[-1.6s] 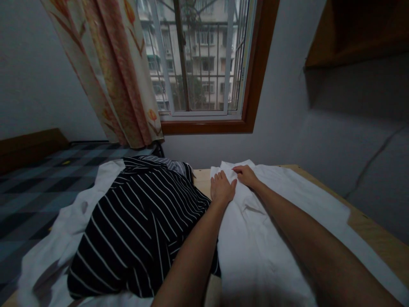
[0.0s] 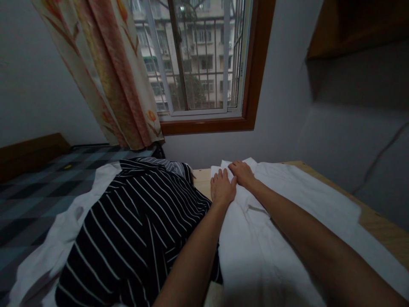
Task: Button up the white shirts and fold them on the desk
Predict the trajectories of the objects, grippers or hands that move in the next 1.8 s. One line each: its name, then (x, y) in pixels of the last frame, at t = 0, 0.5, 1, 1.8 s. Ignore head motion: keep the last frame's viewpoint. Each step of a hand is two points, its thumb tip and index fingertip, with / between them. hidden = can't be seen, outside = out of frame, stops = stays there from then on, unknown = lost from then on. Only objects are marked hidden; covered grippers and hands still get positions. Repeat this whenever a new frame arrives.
right hand: (233, 171)/(229, 168) (236, 158)/(234, 159) (238, 174)/(242, 171) (242, 178)/(238, 171)

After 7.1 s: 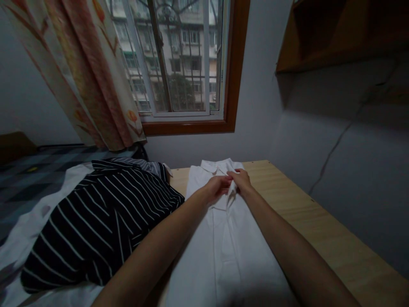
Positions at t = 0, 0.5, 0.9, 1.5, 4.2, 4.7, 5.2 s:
white collared shirt: (225, 239) (229, 236) (233, 232) (231, 229) hidden (241, 222) (240, 231)
left hand: (228, 178)/(235, 183) (227, 178)/(228, 168) (224, 165)/(223, 166) (227, 158)/(226, 162) unknown
right hand: (228, 172)/(230, 169) (238, 174)/(237, 166) (237, 175)/(237, 165) (223, 176)/(220, 176) unknown

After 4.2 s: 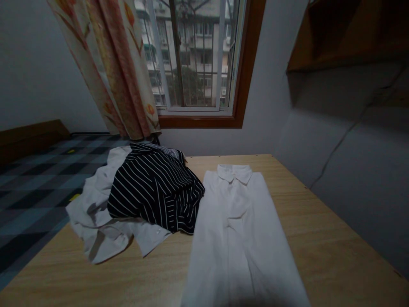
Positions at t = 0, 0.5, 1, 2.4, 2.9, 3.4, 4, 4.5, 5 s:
white collared shirt: hidden (242, 196) (241, 202) (235, 207) (240, 206) (234, 209) (245, 200) (268, 182) (269, 172)

